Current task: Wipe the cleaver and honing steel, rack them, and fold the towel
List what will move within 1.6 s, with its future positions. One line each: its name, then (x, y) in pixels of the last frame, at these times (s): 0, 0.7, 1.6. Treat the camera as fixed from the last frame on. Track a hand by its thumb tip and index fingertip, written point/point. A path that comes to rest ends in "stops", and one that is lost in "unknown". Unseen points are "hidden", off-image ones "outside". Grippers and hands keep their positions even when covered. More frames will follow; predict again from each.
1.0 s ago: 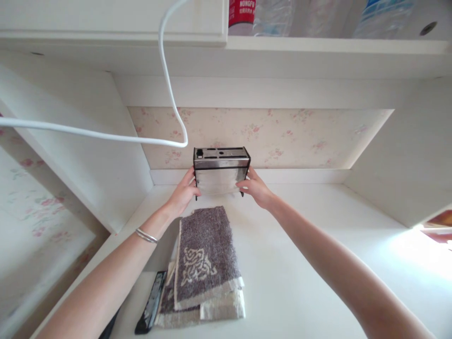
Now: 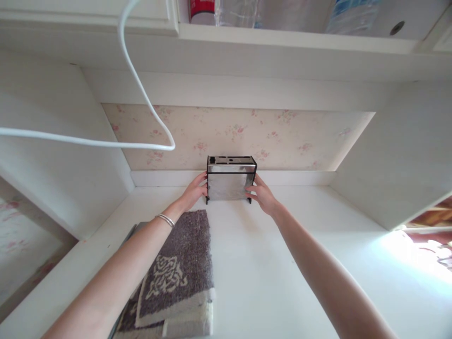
purple-gray and cream patterned towel: (178, 271) (178, 271) (178, 288)
cleaver with dark handle: (140, 231) (140, 231) (131, 268)
left hand: (206, 194)/(210, 172) (204, 189)/(203, 178) (115, 310)/(107, 325)
right hand: (248, 189)/(249, 172) (244, 199)/(252, 185) (191, 268)/(189, 269)

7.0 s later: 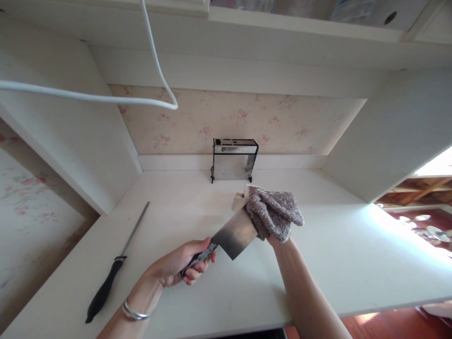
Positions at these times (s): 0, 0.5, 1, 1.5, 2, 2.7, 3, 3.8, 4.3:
purple-gray and cream patterned towel: (288, 217) (319, 210) (334, 218) (327, 213) (310, 214) (201, 209) (204, 210) (189, 205) (182, 200)
cleaver with dark handle: (229, 237) (227, 215) (238, 211) (243, 217) (260, 236) (255, 230) stops
honing steel with black handle: (121, 258) (121, 258) (121, 258) (121, 258) (121, 258) (121, 258) (121, 258) (129, 243) (193, 224)
left hand: (207, 237)/(214, 261) (216, 226)/(216, 240) (240, 227)/(233, 231) (250, 234)/(241, 238) (271, 244)/(266, 261) (197, 204)/(206, 204) (182, 208)/(197, 207) (199, 211)/(198, 210) (185, 212)/(191, 209)

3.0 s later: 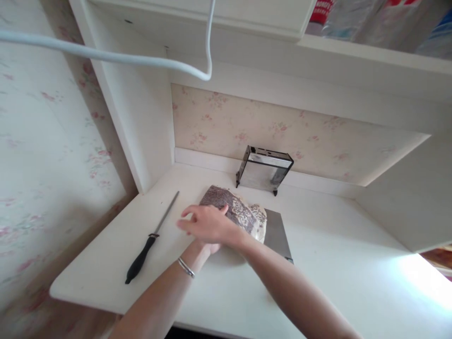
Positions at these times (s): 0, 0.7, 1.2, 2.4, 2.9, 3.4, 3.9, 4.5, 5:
purple-gray and cream patterned towel: (235, 212) (222, 203) (218, 197) hidden (223, 210) (220, 209) (223, 206) (187, 193) (219, 205)
honing steel with black handle: (153, 236) (162, 224) (226, 222) (226, 232) (221, 238) (225, 238) (224, 241) (266, 274) (235, 229)
left hand: (215, 204)/(228, 207) (231, 212)/(230, 210) (219, 209)/(225, 207) unknown
right hand: (179, 222)/(181, 220) (145, 243)/(150, 242) (228, 244)/(234, 229) (229, 246)/(226, 241) (224, 250)/(222, 252) (230, 242)/(220, 253) (231, 245)/(224, 259) (273, 287)/(270, 286) (243, 244)/(240, 234)

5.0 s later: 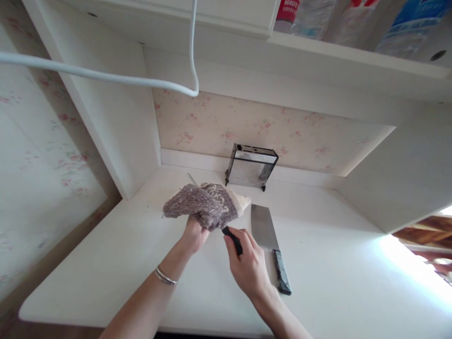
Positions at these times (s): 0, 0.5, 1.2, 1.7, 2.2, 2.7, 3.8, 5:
purple-gray and cream patterned towel: (205, 204) (205, 204) (177, 193) (212, 210) (194, 200) (178, 196) (252, 239) (334, 258)
honing steel with black handle: (223, 227) (214, 235) (252, 261) (211, 231) (234, 269) (259, 247) hidden (239, 240)
left hand: (209, 206)/(208, 200) (206, 204)/(206, 204) (178, 188)/(181, 184) (212, 211)/(213, 211) (192, 198)/(191, 192) (177, 193)/(180, 187) (230, 232)/(234, 226) (230, 230)/(231, 229)
right hand: (229, 241)/(227, 232) (223, 254)/(217, 242) (262, 272)/(253, 274) (218, 237)/(214, 251) (246, 279)/(242, 296) (267, 262)/(255, 263) (277, 226)/(269, 218) (331, 227)/(328, 223)

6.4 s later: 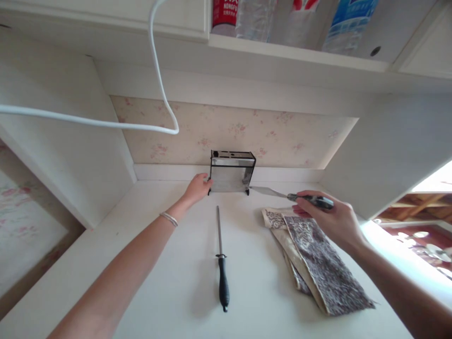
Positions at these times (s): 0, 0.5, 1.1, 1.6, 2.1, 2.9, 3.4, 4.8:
steel knife rack with black frame: (232, 172) (231, 171) (231, 181) stops
cleaver with dark handle: (281, 195) (299, 137) (277, 137) (268, 139) (267, 142) (249, 168) (250, 164) (250, 164)
honing steel with black handle: (221, 256) (221, 256) (221, 256) (221, 256) (221, 256) (223, 240) (211, 156) (233, 129)
left hand: (212, 181)/(208, 177) (212, 175)/(212, 172) (207, 185)/(209, 180) (211, 230)/(223, 224) (221, 294)/(238, 291) (228, 270)/(236, 268) (201, 131)/(196, 127) (247, 109)/(236, 106)
right hand: (298, 201)/(297, 194) (328, 139)/(331, 134) (312, 117)/(310, 125) (295, 114)/(293, 124) (290, 117)/(291, 125) (245, 157)/(249, 160) (258, 173)/(257, 171) (236, 248)/(233, 252)

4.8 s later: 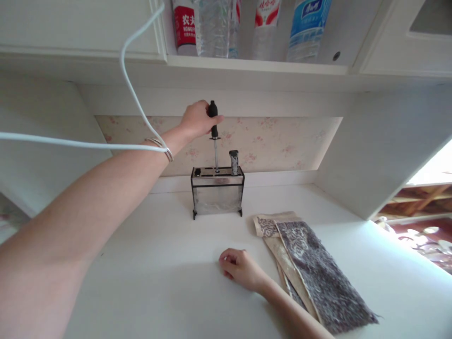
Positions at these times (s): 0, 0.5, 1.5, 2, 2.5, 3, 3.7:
steel knife rack with black frame: (218, 191) (218, 191) (217, 191) (241, 181) (268, 179) (269, 182) (267, 186)
honing steel with black handle: (215, 138) (218, 169) (272, 165) stops
left hand: (222, 119)/(212, 117) (226, 157)/(216, 154) (196, 203)/(195, 188) (222, 207)/(220, 184) (251, 201)/(249, 180) (252, 200)/(249, 188) (193, 267)/(196, 267)
right hand: (223, 262)/(220, 267) (223, 262)/(220, 267) (243, 178)/(241, 177) (264, 162)/(262, 163) (291, 168)/(291, 166) (290, 177)/(292, 170) (277, 246)/(279, 234)

